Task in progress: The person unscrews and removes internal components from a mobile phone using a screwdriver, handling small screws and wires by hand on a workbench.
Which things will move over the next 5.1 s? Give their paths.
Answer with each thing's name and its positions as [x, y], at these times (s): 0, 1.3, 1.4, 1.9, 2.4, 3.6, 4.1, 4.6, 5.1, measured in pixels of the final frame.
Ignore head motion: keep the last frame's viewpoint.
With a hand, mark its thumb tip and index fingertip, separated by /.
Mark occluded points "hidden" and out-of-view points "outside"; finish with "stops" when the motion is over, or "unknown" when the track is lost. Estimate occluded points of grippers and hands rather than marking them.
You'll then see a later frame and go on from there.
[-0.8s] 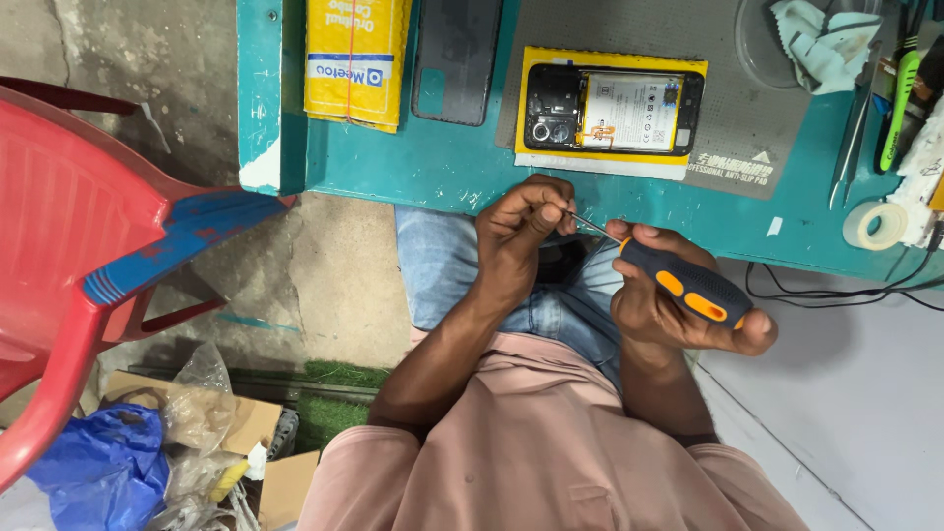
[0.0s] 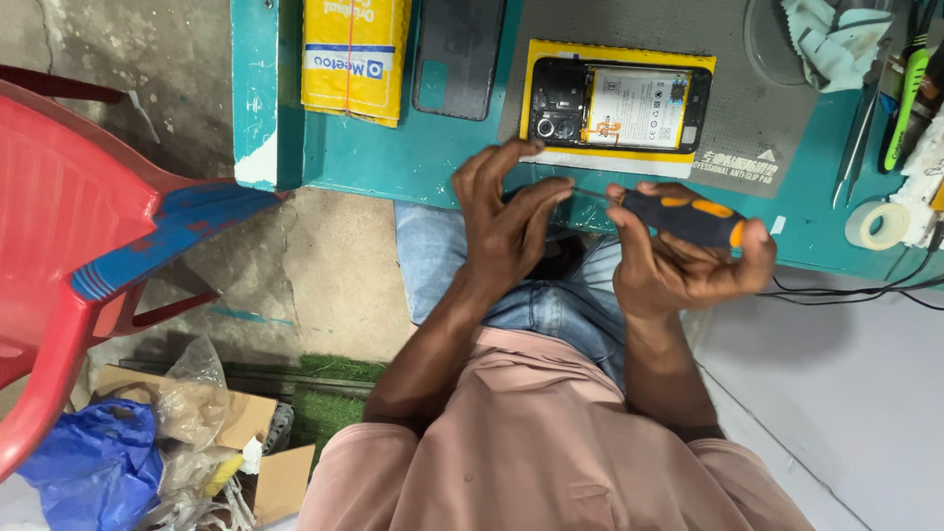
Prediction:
black and orange screwdriver: [671, 215] [583, 230] [586, 229] [604, 209] [595, 174] [582, 138] [580, 130] stops
left hand: [564, 193]/[568, 182] [515, 178]/[555, 149] [514, 178]/[553, 151] [509, 199]/[543, 143] [512, 191]/[522, 132] stops
right hand: [621, 203]/[750, 228] [587, 271]/[579, 197] [593, 269]/[578, 194] [578, 192]/[622, 206] [570, 171]/[619, 167] [553, 163]/[591, 108] [546, 162]/[580, 106] [546, 158]/[589, 105] [542, 164]/[588, 109]

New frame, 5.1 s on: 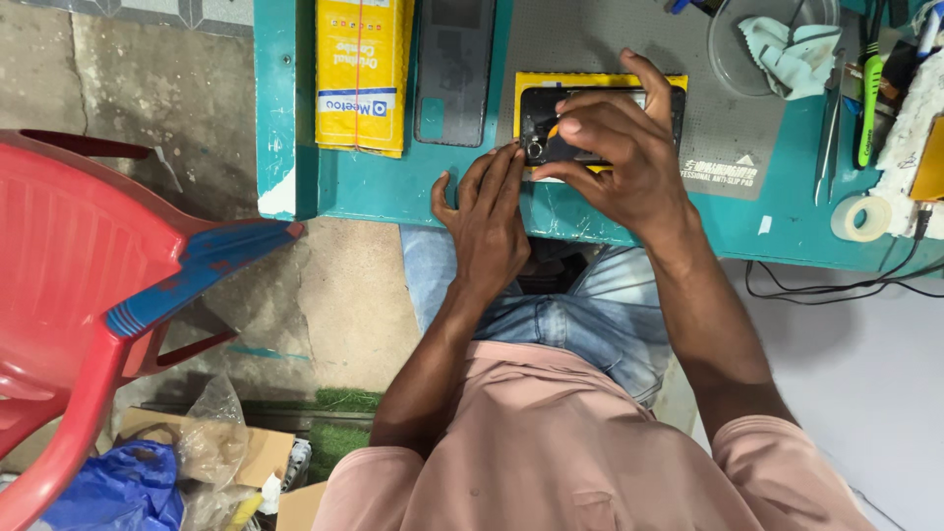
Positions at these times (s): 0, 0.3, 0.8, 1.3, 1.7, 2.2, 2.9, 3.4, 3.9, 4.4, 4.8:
black and orange screwdriver: [562, 139] [558, 144] [558, 149] [553, 153] [558, 139] [563, 143] [560, 149] [562, 165] [547, 164] [553, 146] [556, 148]
right hand: [533, 178]/[564, 124] [534, 173]/[561, 127] [551, 165]/[566, 132] [546, 172]/[558, 138] [525, 175]/[564, 120] [534, 171]/[566, 122] [529, 168]/[563, 127] [526, 174]/[573, 150] [539, 169]/[563, 148] [554, 166]/[549, 143] [541, 164]/[551, 147]

